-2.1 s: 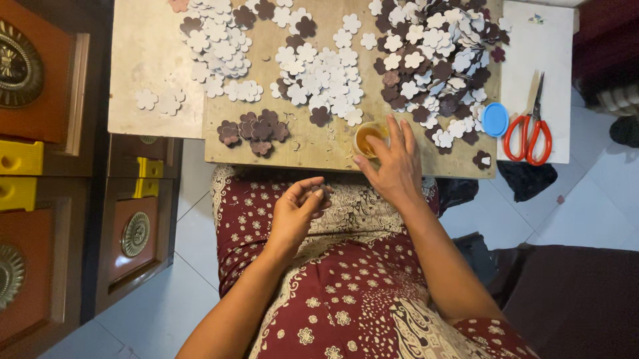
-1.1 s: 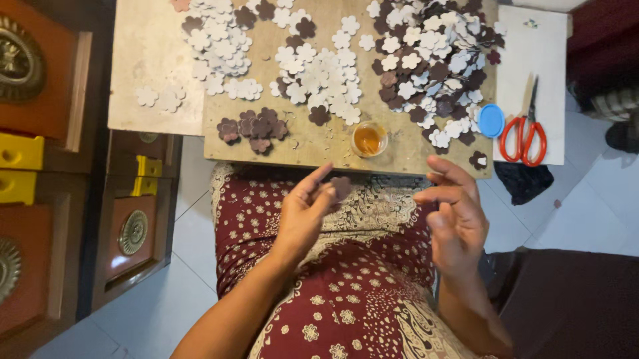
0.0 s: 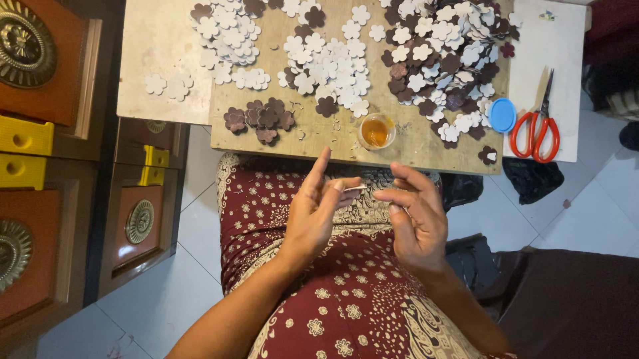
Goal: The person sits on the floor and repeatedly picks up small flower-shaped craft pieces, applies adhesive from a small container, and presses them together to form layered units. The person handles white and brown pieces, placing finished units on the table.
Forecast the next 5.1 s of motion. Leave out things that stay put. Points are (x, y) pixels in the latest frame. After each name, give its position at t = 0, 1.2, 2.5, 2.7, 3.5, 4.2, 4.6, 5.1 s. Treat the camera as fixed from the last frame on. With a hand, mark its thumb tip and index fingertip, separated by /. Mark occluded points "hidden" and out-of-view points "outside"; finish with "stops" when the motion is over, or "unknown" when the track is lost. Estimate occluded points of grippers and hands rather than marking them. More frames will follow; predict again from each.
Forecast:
brown and white flower cutout: (354, 187) (361, 191) (377, 184) (379, 184) (369, 203) (365, 205) (362, 203) (358, 198)
brown flower cutout: (326, 106) (326, 106) (325, 97) (323, 101) (360, 196) (360, 201) (359, 198) (357, 195)
left hand: (340, 183)/(325, 147) (346, 191)/(322, 153) (334, 99)/(327, 94) (329, 105)/(326, 100) (339, 182)/(364, 184) (339, 183)/(365, 188) (360, 206)/(365, 189) (354, 198)/(361, 185)
right hand: (397, 206)/(380, 195) (449, 201)/(459, 185) (389, 193)/(405, 167) (391, 193)/(413, 161) (383, 198)/(394, 159) (376, 200)/(390, 160) (373, 199)/(389, 159) (382, 192)/(396, 157)

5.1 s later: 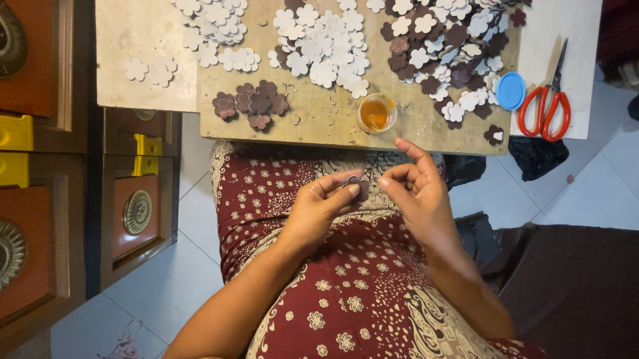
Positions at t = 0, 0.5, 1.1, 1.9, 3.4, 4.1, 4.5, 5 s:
brown and white flower cutout: (358, 188) (360, 191) (361, 188) (368, 186) (360, 187) (279, 109) hidden hidden
brown flower cutout: (356, 185) (359, 188) (360, 187) (368, 186) (360, 187) (279, 109) hidden hidden
brown and white flower cutout: (297, 63) (297, 63) (297, 63) (297, 63) (297, 63) (297, 63) (289, 49) (304, 63)
left hand: (354, 189)/(361, 175) (356, 191)/(363, 177) (359, 193)/(352, 165) (360, 197)/(353, 165) (352, 190)/(348, 167) (294, 112)/(277, 91) (293, 65)/(298, 42) (300, 48)/(306, 45)
right hand: (383, 182)/(397, 143) (370, 192)/(385, 150) (371, 194)/(383, 155) (375, 191)/(386, 154) (362, 196)/(375, 159) (367, 185)/(387, 144) (393, 170)/(402, 144) (400, 165)/(401, 144)

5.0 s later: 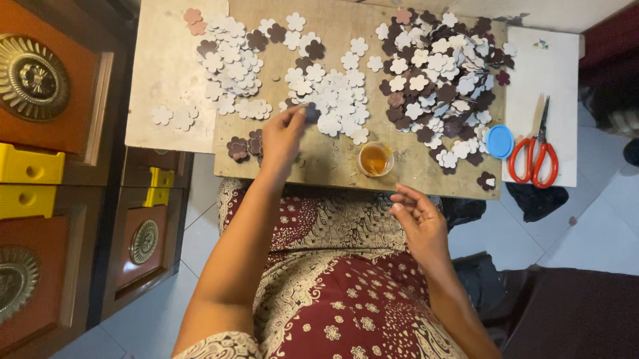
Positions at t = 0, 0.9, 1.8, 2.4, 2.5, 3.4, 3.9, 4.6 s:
brown and white flower cutout: (310, 114) (342, 166) (306, 140) stops
brown and white flower cutout: (446, 159) (449, 158) (374, 198) (358, 204) (353, 209) (348, 210) (348, 207) (363, 214)
left hand: (307, 103)/(312, 100) (335, 174)/(336, 161) (368, 200)/(368, 180) (349, 201)/(351, 181) (346, 204)/(347, 186) (343, 207)/(342, 190) (342, 204)/(341, 186) (354, 218)/(355, 191)
right hand: (397, 207)/(398, 188) (442, 160)/(468, 135) (374, 210)/(391, 179) (393, 208)/(387, 189) (396, 192)/(395, 173) (371, 180)/(387, 159) (368, 204)/(385, 181) (384, 233)/(372, 220)

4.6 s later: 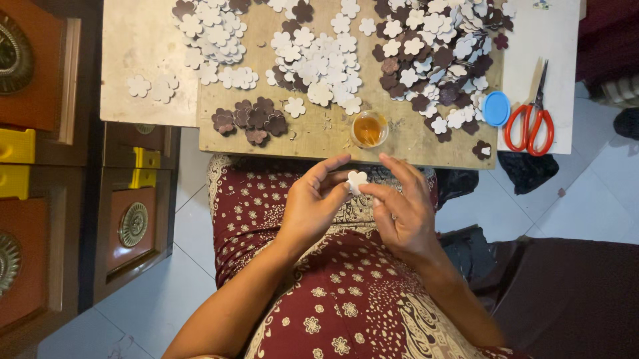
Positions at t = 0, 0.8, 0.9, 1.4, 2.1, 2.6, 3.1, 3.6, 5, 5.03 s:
brown and white flower cutout: (295, 107) (295, 107) (295, 107) (295, 107) (276, 94) (344, 163) (347, 193) (350, 197) (356, 194) (356, 194)
brown and white flower cutout: (356, 182) (358, 183) (362, 185) (365, 180) (364, 180) (371, 185) (364, 193) (361, 199) (357, 195) (357, 195)
left hand: (347, 185)/(347, 158) (346, 183)/(345, 157) (347, 186)/(347, 162) (344, 166)/(344, 149) (299, 104)/(298, 100) (328, 153)/(342, 151) (335, 178)/(356, 180) (338, 180)/(359, 186) (352, 197)/(358, 184) (353, 197)/(358, 183)
right hand: (379, 200)/(366, 186) (438, 223)/(436, 213) (404, 208)/(411, 181) (376, 188)/(390, 163) (375, 186)/(390, 156) (386, 185)/(400, 144) (379, 190)/(389, 152) (372, 196)/(382, 155) (367, 198)/(381, 157) (367, 198)/(381, 157)

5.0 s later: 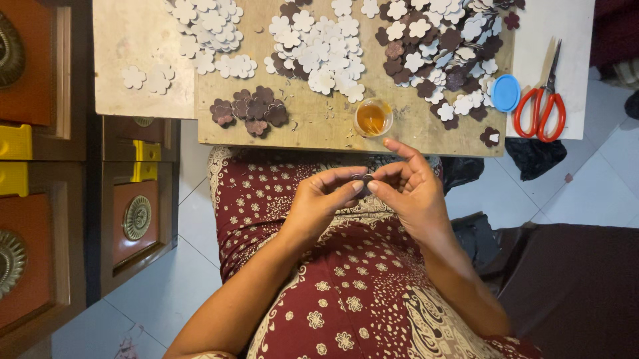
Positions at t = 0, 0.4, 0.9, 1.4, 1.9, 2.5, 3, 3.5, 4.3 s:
brown and white flower cutout: (361, 182) (367, 180) (368, 179) (371, 180) (371, 181) (367, 180) (353, 211) (326, 215) (274, 175)
brown and white flower cutout: (362, 183) (367, 180) (368, 179) (371, 180) (371, 180) (367, 179) (354, 208) (326, 210) (274, 170)
left hand: (358, 185)/(364, 171) (361, 187)/(354, 158) (364, 193)/(356, 158) (364, 191)/(357, 161) (363, 190)/(357, 161) (359, 186)/(352, 161) (350, 206)/(343, 183) (320, 216)/(312, 198) (290, 170)/(277, 154)
right hand: (373, 187)/(387, 144) (377, 183)/(392, 142) (377, 179)/(391, 142) (381, 178)/(394, 143) (381, 179)/(393, 144) (372, 192)/(385, 149) (360, 215)/(369, 169) (337, 221)/(348, 181) (356, 218)/(373, 181)

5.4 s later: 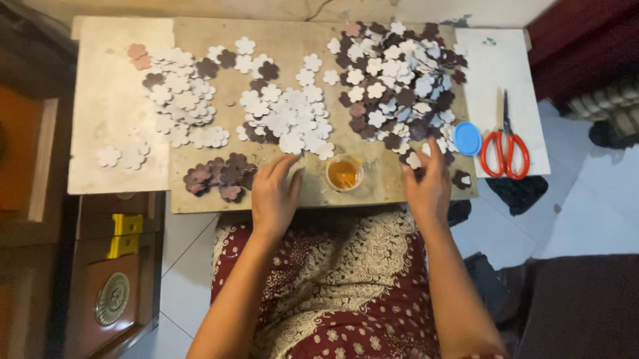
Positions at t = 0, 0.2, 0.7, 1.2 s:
white flower cutout: (413, 160) (413, 159) (373, 208) (328, 239)
left hand: (299, 174)/(296, 157) (301, 207)/(297, 195) (345, 227)/(342, 210) (318, 243)/(316, 223)
right hand: (404, 166)/(434, 133) (403, 164)/(431, 126) (366, 220)/(389, 179) (348, 256)/(337, 241)

